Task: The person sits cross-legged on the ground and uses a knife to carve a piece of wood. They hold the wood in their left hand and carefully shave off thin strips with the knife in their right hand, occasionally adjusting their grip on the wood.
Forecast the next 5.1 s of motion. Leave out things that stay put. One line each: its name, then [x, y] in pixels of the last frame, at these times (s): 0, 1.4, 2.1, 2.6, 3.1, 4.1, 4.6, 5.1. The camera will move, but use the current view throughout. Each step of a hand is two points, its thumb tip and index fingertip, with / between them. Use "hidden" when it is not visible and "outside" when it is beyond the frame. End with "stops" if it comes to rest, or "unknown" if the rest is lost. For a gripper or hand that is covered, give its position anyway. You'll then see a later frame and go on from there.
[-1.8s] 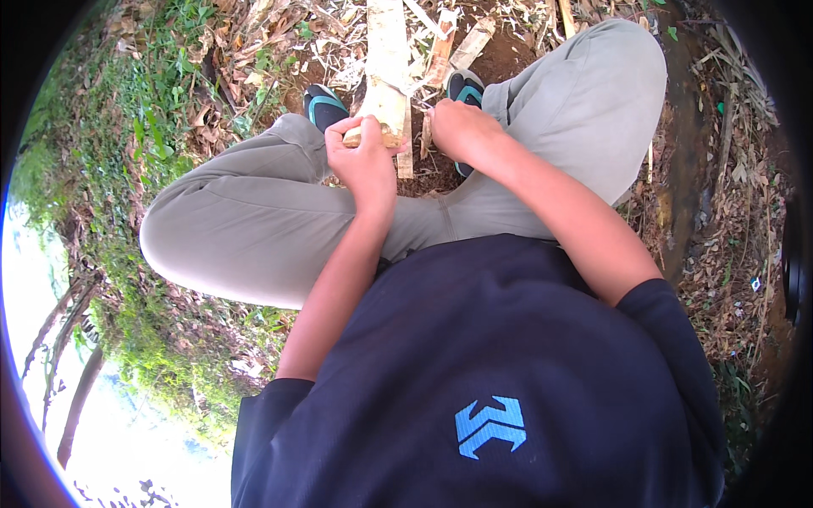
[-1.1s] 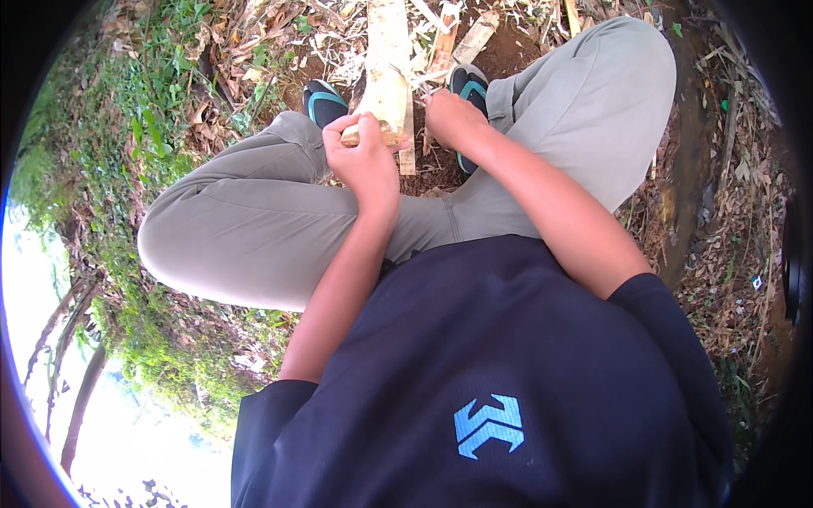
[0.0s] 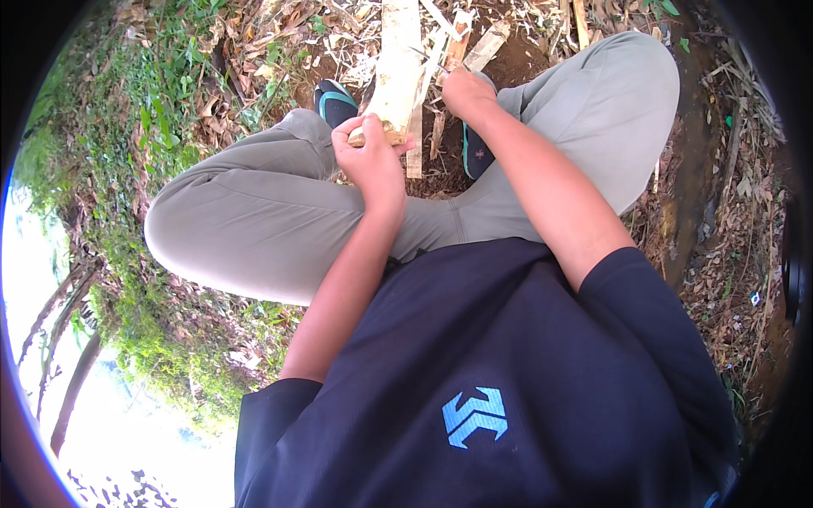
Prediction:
curved knife with wooden handle: [441, 69] [431, 115] [417, 91] [431, 103] [423, 95] [422, 77] [420, 72] [443, 70]
left hand: [373, 116]/[365, 118] [370, 119]/[366, 121] [373, 116]/[369, 116] [376, 119]/[371, 119] [375, 121]/[370, 120] [378, 121]/[375, 119] [376, 116]/[373, 116] [384, 113]/[381, 113]
right hand: [453, 88]/[456, 86] [460, 143]/[464, 142] [439, 109]/[438, 106] [455, 131]/[455, 131] [445, 117]/[445, 114] [442, 93]/[442, 90] [438, 85]/[440, 84] [462, 90]/[458, 89]

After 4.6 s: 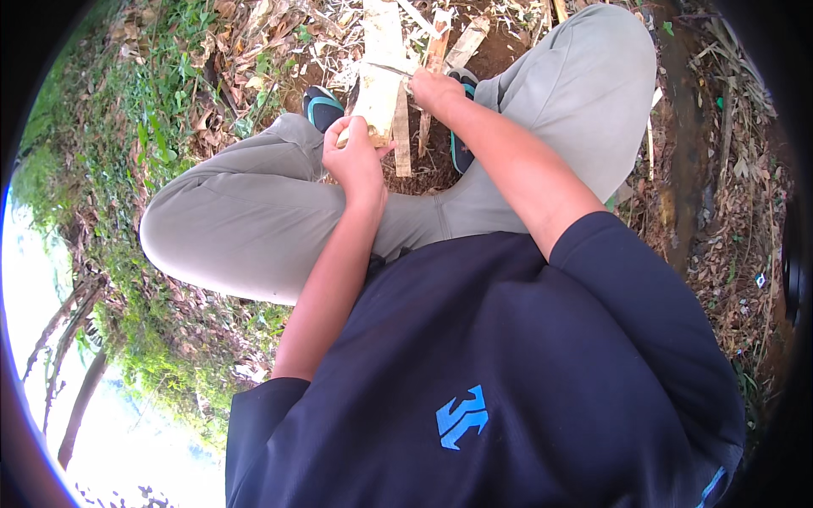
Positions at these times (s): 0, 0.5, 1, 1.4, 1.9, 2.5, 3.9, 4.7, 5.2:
curved knife with wooden handle: [403, 74] [425, 71] [423, 101] [414, 102] [422, 109] [423, 105] [418, 97] [408, 87] [404, 74]
left hand: [357, 117]/[355, 117] [364, 113]/[363, 113] [363, 116]/[363, 116] [353, 119]/[354, 119] [372, 113]/[370, 113] [357, 115]/[361, 112] [368, 121]/[371, 115] stops
right hand: [420, 86]/[423, 84] [445, 88]/[441, 88] [448, 122]/[449, 125] [437, 119]/[438, 125] [436, 120]/[439, 119] [443, 120]/[443, 117] [435, 113]/[435, 109] [428, 110]/[430, 112] [426, 90]/[425, 94]

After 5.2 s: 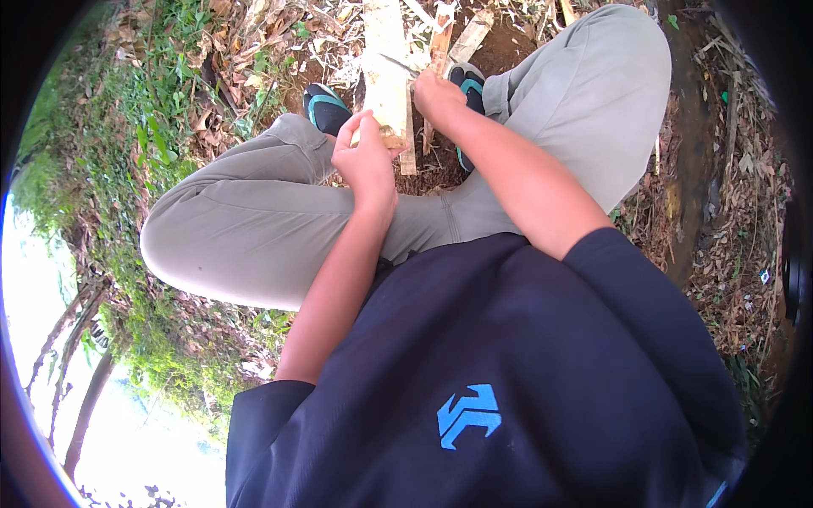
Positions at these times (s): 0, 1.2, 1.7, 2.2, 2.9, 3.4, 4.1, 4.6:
curved knife with wooden handle: [409, 69] [415, 71] [411, 59] [423, 91] [412, 68] [406, 53] stops
right hand: [432, 85]/[430, 89] [438, 89]/[440, 91] [428, 75]/[431, 74] [442, 113]/[437, 108] [424, 90]/[426, 86] [424, 71]/[424, 71] [425, 80]/[429, 78] [426, 70]/[427, 71]

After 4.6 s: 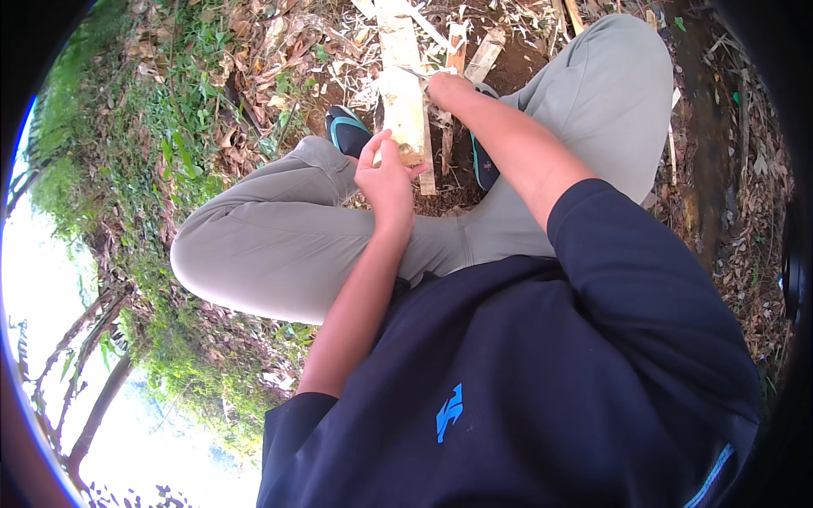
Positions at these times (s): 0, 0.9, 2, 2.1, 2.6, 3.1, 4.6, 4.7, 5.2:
pale carved piece of wood: [403, 114] [399, 110] [393, 109] [397, 106] [408, 95] [395, 101] [400, 105] [402, 102] [397, 108]
curved knife with wooden handle: [420, 76] [426, 89] [406, 74] [412, 74] [440, 65] [447, 40] [437, 75] [439, 72] [435, 114]
left hand: [388, 139]/[392, 129] [382, 134]/[384, 125] [382, 136]/[383, 125] [384, 138]/[386, 126] [390, 124]/[395, 115] [387, 122]/[389, 116] [377, 125]/[376, 119] [375, 125]/[385, 124] [372, 129]/[384, 132]
right hand: [441, 91]/[442, 91] [454, 118]/[451, 116] [417, 91]/[421, 89] [421, 92]/[424, 91] [450, 90]/[449, 93] [451, 55]/[466, 49] [413, 105]/[416, 107] [421, 105]/[425, 108] [453, 128]/[466, 137]

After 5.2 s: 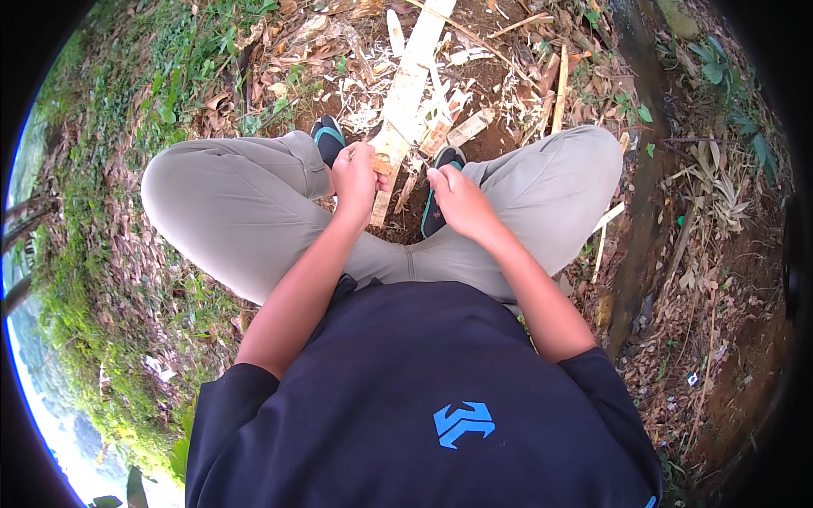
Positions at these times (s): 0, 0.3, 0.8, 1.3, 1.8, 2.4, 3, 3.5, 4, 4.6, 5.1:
curved knife with wooden handle: [420, 155] [427, 189] [407, 180] [405, 177] [419, 178] [427, 154] [440, 150] [437, 124] [431, 134] [433, 129] [475, 109]
left hand: [367, 145]/[373, 152] [371, 145]/[377, 152] [355, 147]/[366, 154] [355, 145]/[367, 154] [392, 153]/[383, 152] [384, 154]/[380, 155] [378, 155]/[393, 162] [376, 155]/[386, 159] [376, 148]/[384, 157] [369, 146]/[391, 156] [410, 153]/[378, 147]
right hand: [432, 171]/[436, 183] [438, 198]/[440, 215] [419, 195]/[430, 209] [416, 192]/[427, 203] [429, 193]/[440, 207] [434, 168]/[442, 181] [428, 164]/[438, 177] [417, 154]/[432, 156] [405, 170]/[417, 163] [407, 157]/[420, 157] [457, 125]/[461, 136]

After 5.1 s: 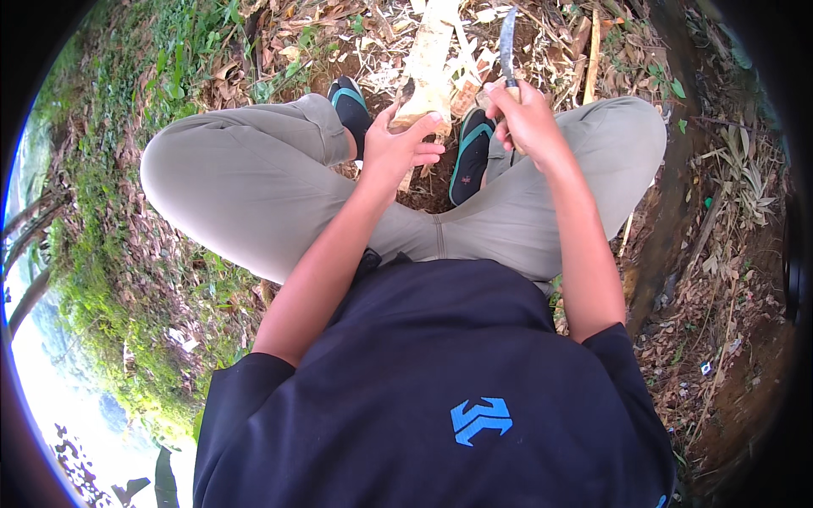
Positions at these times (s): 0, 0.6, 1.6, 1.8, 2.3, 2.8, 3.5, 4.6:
pale carved piece of wood: [426, 98] [417, 102] [415, 116] [419, 117] [415, 121] [412, 123] [412, 117] [414, 124]
curved knife with wooden handle: [508, 70] [467, 93] [454, 123] [457, 124] [454, 128] [441, 130] [439, 108] [456, 128]
left hand: [437, 116]/[400, 109] [451, 118]/[451, 126] [452, 135]/[458, 139] [453, 138]/[461, 141] [448, 135]/[459, 141] [442, 137]/[449, 136] [442, 128]/[453, 135] [442, 143]/[451, 149]
right hand: [489, 86]/[493, 98] [491, 101]/[495, 108] [473, 115]/[481, 114] [475, 115]/[482, 115] [468, 118]/[470, 116] [455, 122]/[456, 122] [457, 100]/[466, 113] [470, 120]/[478, 126]

